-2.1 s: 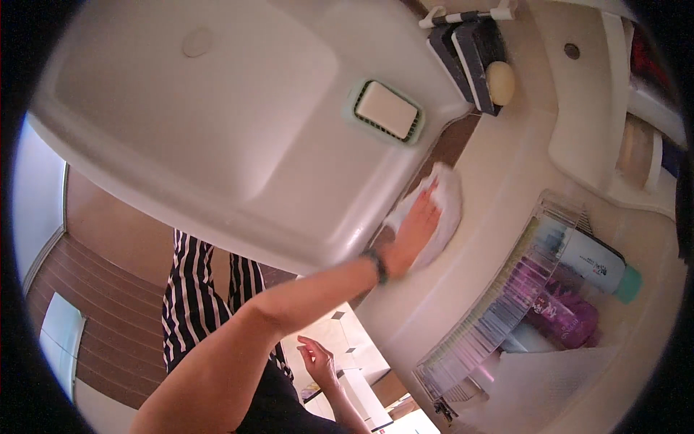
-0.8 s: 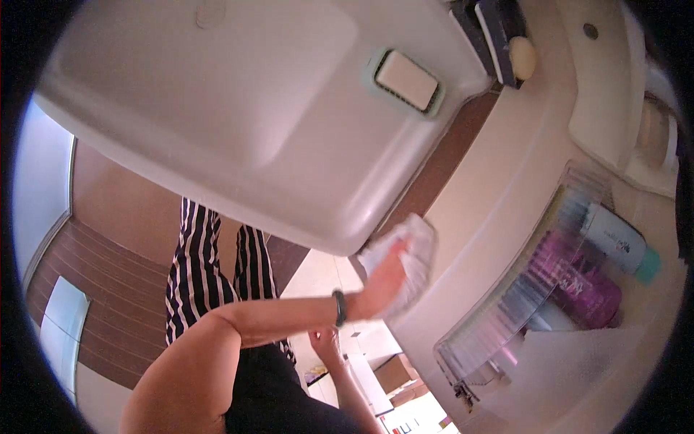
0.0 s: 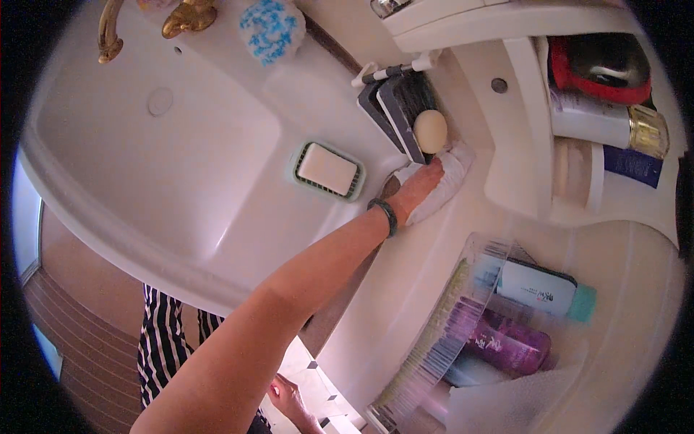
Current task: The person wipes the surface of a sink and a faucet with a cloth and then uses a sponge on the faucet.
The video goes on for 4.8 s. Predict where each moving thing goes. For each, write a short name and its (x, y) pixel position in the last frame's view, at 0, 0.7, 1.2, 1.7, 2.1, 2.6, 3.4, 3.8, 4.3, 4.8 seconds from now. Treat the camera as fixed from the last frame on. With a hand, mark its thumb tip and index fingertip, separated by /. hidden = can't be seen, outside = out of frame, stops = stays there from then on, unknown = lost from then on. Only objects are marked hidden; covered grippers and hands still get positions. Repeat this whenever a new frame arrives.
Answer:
white cleaning cloth: (438, 180) (426, 315) (401, 253) (336, 353) (260, 361) (168, 297) (250, 147) (207, 135) (204, 161) (186, 169)
left hand: (433, 181)/(438, 170) (434, 339)/(436, 329) (416, 247)/(417, 233) (337, 330)/(343, 322) (277, 362)/(292, 350) (164, 309)/(179, 291) (181, 141)/(189, 140) (123, 144)/(129, 134) (88, 156)/(92, 145) (87, 155)/(91, 143)
right hand: (265, 383)/(265, 375) (276, 382)/(278, 376) (259, 387)/(257, 376) (272, 379)/(275, 370) (277, 357)/(270, 348) (202, 293)/(173, 268) (264, 126)/(258, 129) (201, 152)/(206, 126) (188, 179)/(196, 151) (179, 181)/(181, 158)

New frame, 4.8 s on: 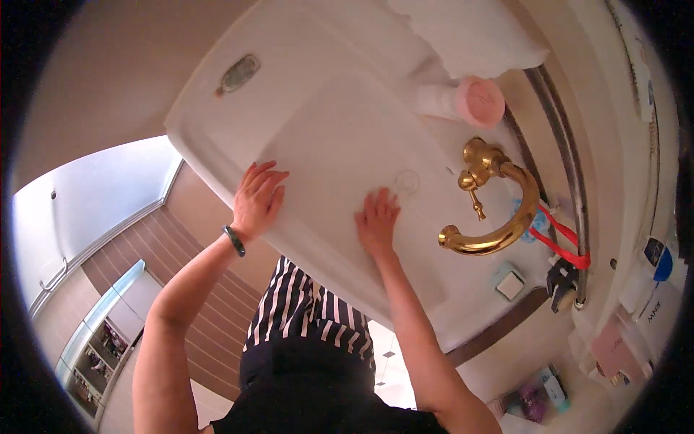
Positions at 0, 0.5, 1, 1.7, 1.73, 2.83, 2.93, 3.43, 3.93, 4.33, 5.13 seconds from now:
white cleaning cloth: (380, 201) (327, 188) hidden hidden hidden (453, 180) (434, 144) (458, 182) (412, 141) (450, 210) (369, 182)
left hand: (280, 186)/(287, 174) (277, 184)/(285, 175) (451, 207)/(450, 212) (399, 186)/(404, 184) (378, 189)/(383, 185) (269, 186)/(276, 172) (272, 185)/(279, 172) (273, 188)/(282, 176) (275, 182)/(284, 173) (279, 182)/(288, 175) (282, 179)/(286, 175)
right hand: (370, 209)/(377, 189) (316, 210)/(326, 182) (408, 224)/(416, 207) (438, 244)/(453, 226) (444, 249)/(459, 230) (434, 182)/(449, 164) (415, 151)/(426, 130) (438, 190)/(455, 170) (406, 151)/(403, 128) (439, 218)/(445, 201) (355, 200)/(363, 183)

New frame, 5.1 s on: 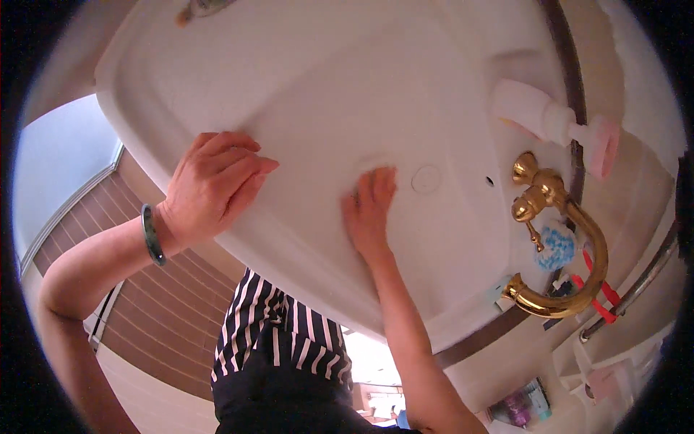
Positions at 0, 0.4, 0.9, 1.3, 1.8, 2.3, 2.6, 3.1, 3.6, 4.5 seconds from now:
white cleaning cloth: (372, 174) (408, 106) (440, 224) (368, 136) (335, 205) (293, 107) (330, 53) (396, 155) (393, 112) (460, 98)
left hand: (260, 171)/(269, 165) (256, 173)/(267, 165) (260, 169)/(269, 161) (265, 168)/(276, 159) (215, 158)/(241, 122) (211, 159)/(228, 125) (211, 157)/(228, 127) (202, 150)/(226, 116) (204, 136)/(223, 98) (227, 41)/(239, 14)
right hand: (350, 195)/(364, 173) (369, 132)/(407, 101) (417, 244)/(438, 221) (336, 179)/(355, 138) (312, 236)/(323, 191) (266, 124)/(309, 82) (279, 87)/(322, 36) (366, 176)/(391, 149) (361, 141)/(386, 114) (460, 124)/(452, 94)

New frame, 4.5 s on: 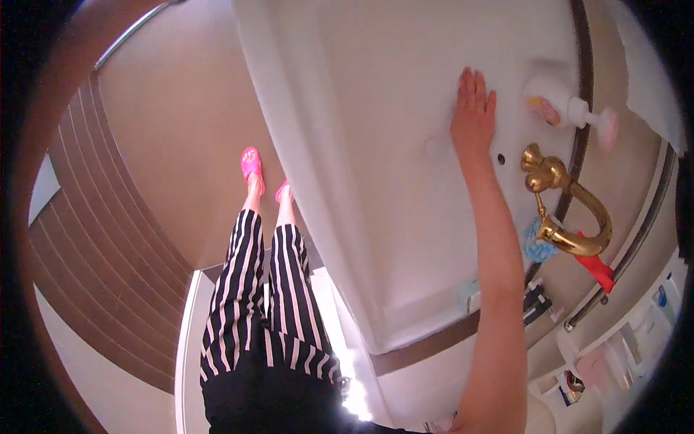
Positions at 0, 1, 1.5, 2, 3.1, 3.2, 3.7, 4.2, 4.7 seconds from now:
white cleaning cloth: (471, 89) (512, 108) (500, 147) (501, 153) (496, 224) (487, 219) (529, 199) (530, 169) (537, 187)
right hand: (465, 112)/(465, 83) (492, 123)/(512, 92) (483, 157)/(511, 135) (477, 144)/(515, 139) (498, 229)/(505, 217) (508, 232)/(505, 212) (509, 208)/(536, 194) (514, 185)/(529, 161) (530, 203)/(544, 180)

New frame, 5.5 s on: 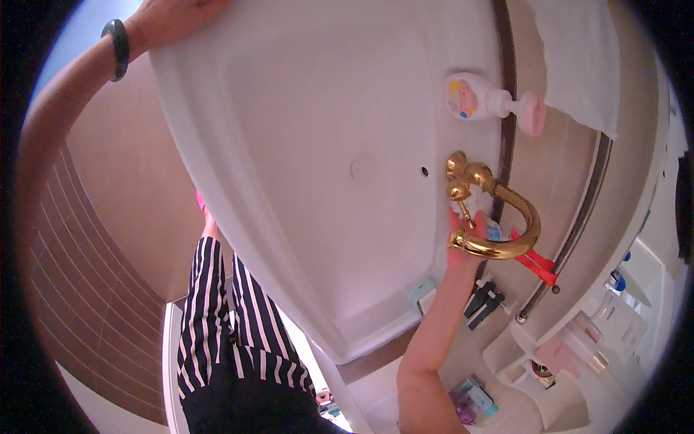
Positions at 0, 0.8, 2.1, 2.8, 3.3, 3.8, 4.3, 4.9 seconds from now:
white cleaning cloth: (473, 206) (360, 188) (358, 215) (389, 241) (412, 225) (415, 200) (433, 228) (437, 228)
right hand: (484, 217)/(479, 205) (367, 194)/(374, 191) (347, 242)/(356, 213) (364, 264)/(379, 235) (386, 243)/(406, 216) (392, 214)/(410, 189) (406, 229)/(429, 214) (412, 217)/(446, 216)

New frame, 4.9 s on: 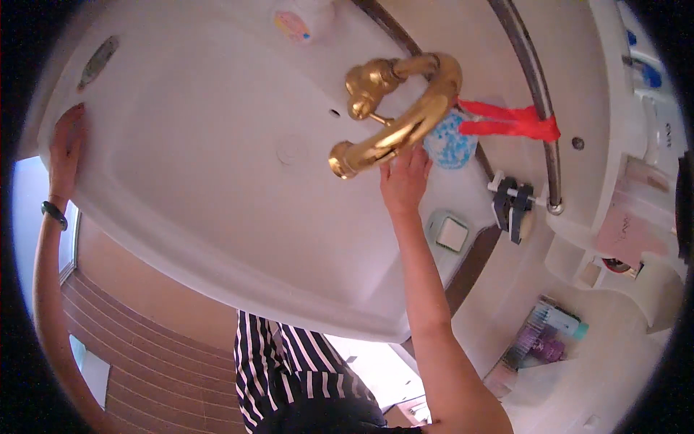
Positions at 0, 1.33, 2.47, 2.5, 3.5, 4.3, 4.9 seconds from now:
white cleaning cloth: (410, 158) (407, 269) (345, 264) (344, 262) (322, 164) (272, 75) (288, 92)
right hand: (378, 164)/(410, 139) (393, 295)/(403, 274) (328, 292)/(323, 269) (330, 292)/(325, 269) (303, 196)/(307, 162) (274, 98)/(269, 85) (285, 113)/(284, 99)

